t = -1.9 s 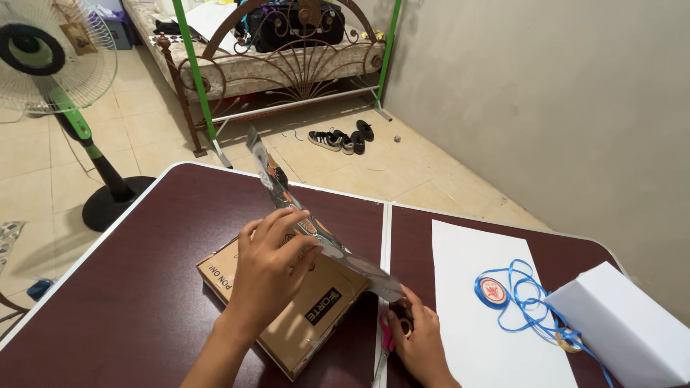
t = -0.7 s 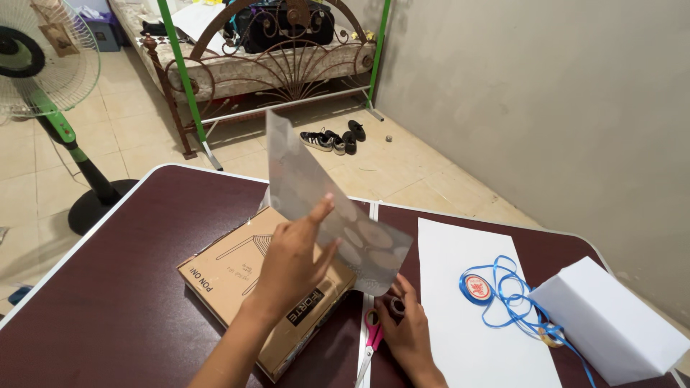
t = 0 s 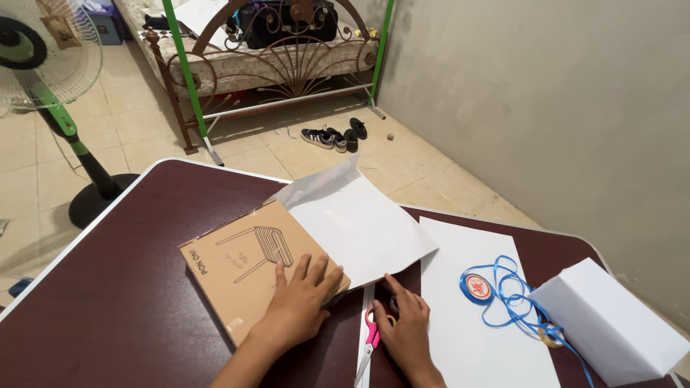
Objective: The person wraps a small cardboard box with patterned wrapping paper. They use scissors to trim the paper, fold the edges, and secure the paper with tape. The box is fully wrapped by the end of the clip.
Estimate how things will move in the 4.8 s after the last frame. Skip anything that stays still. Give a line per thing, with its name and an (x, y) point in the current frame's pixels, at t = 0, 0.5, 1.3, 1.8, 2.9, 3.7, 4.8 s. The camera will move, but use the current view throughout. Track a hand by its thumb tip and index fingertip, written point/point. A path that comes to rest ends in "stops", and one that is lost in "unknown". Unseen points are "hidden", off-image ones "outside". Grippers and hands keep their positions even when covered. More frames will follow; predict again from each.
patterned wrapping paper: (356, 224) (357, 229) (356, 229) (356, 227) (362, 219) (358, 212) (342, 203)
left hand: (323, 315)/(340, 269) (339, 295)/(337, 275) (334, 287)/(331, 271) (337, 286)/(332, 269) (336, 291)/(332, 270) (338, 292)/(333, 272) (339, 278)/(331, 273)
right hand: (373, 306)/(385, 276) (373, 304)/(384, 276) (359, 296)/(390, 263) (355, 298)/(392, 251) (350, 299)/(406, 271) (352, 292)/(360, 276) (345, 308)/(339, 285)

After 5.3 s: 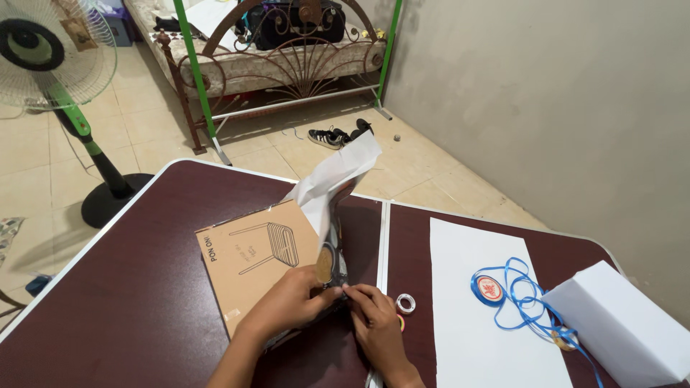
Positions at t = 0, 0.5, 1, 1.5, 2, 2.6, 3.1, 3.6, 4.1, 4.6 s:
brown cardboard box: (262, 275) (261, 273) (259, 275) (266, 280) (288, 301) (298, 318) (305, 313) stops
patterned wrapping paper: (332, 205) (346, 210) (341, 210) (343, 215) (351, 211) (323, 209) (313, 203) (318, 201) stops
left hand: (339, 293)/(320, 297) (340, 309)/(325, 284) (342, 280)/(332, 275) (260, 243)/(232, 208) (269, 274)/(225, 254) (246, 293)/(224, 299) (230, 274)/(226, 250) (244, 251)/(248, 239) (244, 250)/(244, 255) (247, 255)/(248, 253)
right hand: (351, 308)/(347, 288) (348, 309)/(341, 295) (337, 317)/(335, 304) (343, 308)/(341, 303) (370, 304)/(369, 288) (353, 284)/(368, 271) (352, 268)/(358, 248) (351, 266)/(357, 248) (352, 267)/(356, 246) (353, 265)/(364, 242)

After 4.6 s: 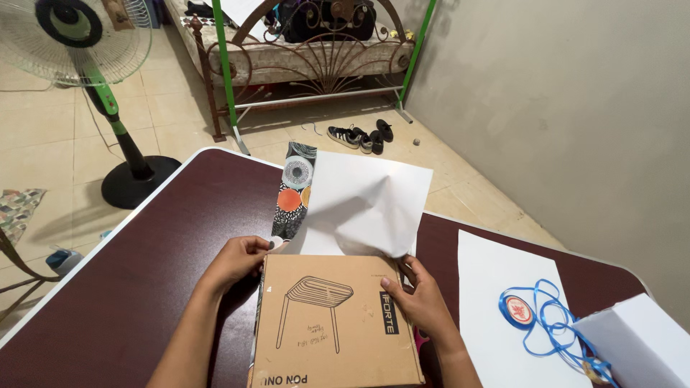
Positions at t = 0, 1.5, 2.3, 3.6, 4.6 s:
patterned wrapping paper: (351, 205) (333, 213) (340, 214) (333, 222) (338, 220)
left hand: (272, 256)/(273, 254) (256, 262)/(258, 263) (270, 273)/(270, 262) (276, 265)/(267, 265) (277, 263)/(271, 264)
right hand: (383, 278)/(393, 255) (378, 281)/(388, 257) (381, 276)/(379, 261) (382, 238)/(394, 234) (380, 201)/(389, 200)

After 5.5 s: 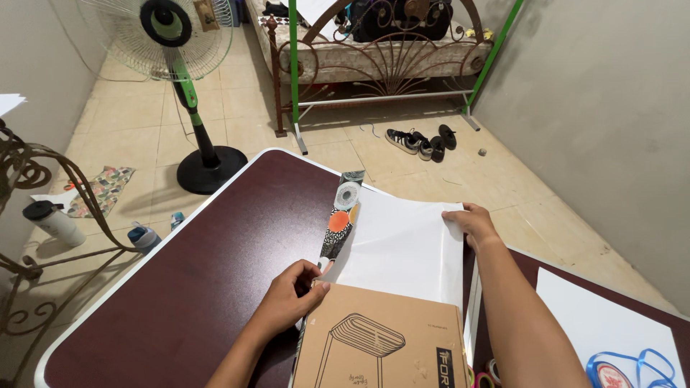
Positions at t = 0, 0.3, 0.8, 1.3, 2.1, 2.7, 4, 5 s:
brown cardboard box: (381, 342) (381, 341) (381, 342) (380, 350) (377, 354) (377, 360) (371, 365) hidden
patterned wrapping paper: (394, 242) (394, 244) (396, 244) (394, 240) (377, 241) (376, 249) (401, 246) (381, 368)
left hand: (328, 285)/(321, 283) (328, 285)/(321, 282) (328, 286)/(321, 283) (327, 286)/(320, 281) (326, 282)/(318, 288) (321, 279)/(318, 293) (317, 285)/(318, 280) (305, 291)/(317, 287)
right hand: (444, 213)/(454, 206) (442, 208)/(448, 212) (448, 197)/(448, 198) (468, 227)/(466, 240) (438, 306)/(436, 303) (440, 300)/(428, 315) (441, 308)/(435, 303) (467, 376)/(458, 347)

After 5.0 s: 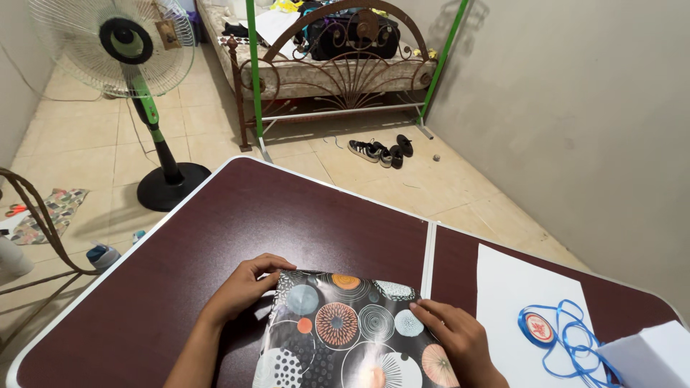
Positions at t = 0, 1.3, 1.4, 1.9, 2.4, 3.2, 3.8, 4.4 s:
brown cardboard box: hidden outside outside outside outside outside (340, 356) (329, 327)
patterned wrapping paper: (354, 332) (345, 340) (344, 336) (360, 329) (356, 331) (346, 341) (344, 311) (342, 285)
left hand: (284, 275)/(294, 271) (257, 356)/(264, 342) (255, 361)/(264, 349) (268, 342)/(269, 329) (292, 371)/(272, 331) outside/(272, 366) (272, 362)/(275, 318) (252, 304)/(271, 272)
right hand: (425, 328)/(415, 304) outside/(424, 376) outside/(428, 378) (434, 379)/(464, 349) outside/(464, 365) outside outside/(394, 383) (341, 387)/(347, 358)

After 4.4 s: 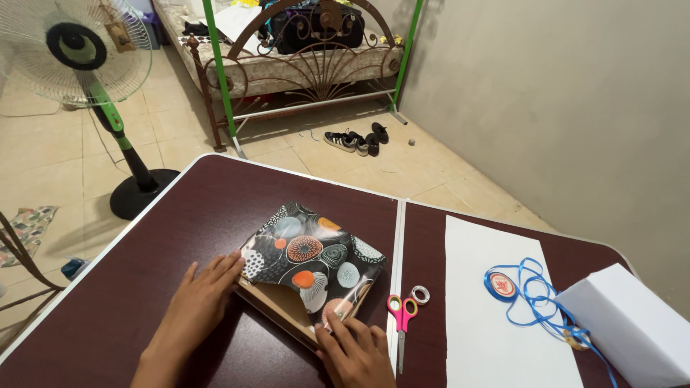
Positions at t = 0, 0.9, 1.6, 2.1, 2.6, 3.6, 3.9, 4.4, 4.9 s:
brown cardboard box: (300, 300) (307, 285) stops
patterned wrapping paper: (313, 262) (328, 248) (347, 234) (351, 233) (342, 230) (324, 246) (335, 229) (353, 226) (372, 228)
left hand: (227, 289)/(243, 257) (318, 284)/(328, 265) (357, 234)/(366, 225) (352, 229)/(358, 222) (335, 222)/(347, 216) (305, 253)/(318, 248) (348, 226)/(354, 219) (365, 214)/(367, 209) (370, 224)/(383, 208)
right hand: (318, 355)/(321, 327) (328, 342)/(354, 311) (409, 256)/(427, 241) (424, 254)/(431, 242) (391, 280)/(405, 240) (366, 305)/(382, 248) (355, 289)/(397, 238) (411, 259)/(412, 255) (400, 272)/(408, 242)

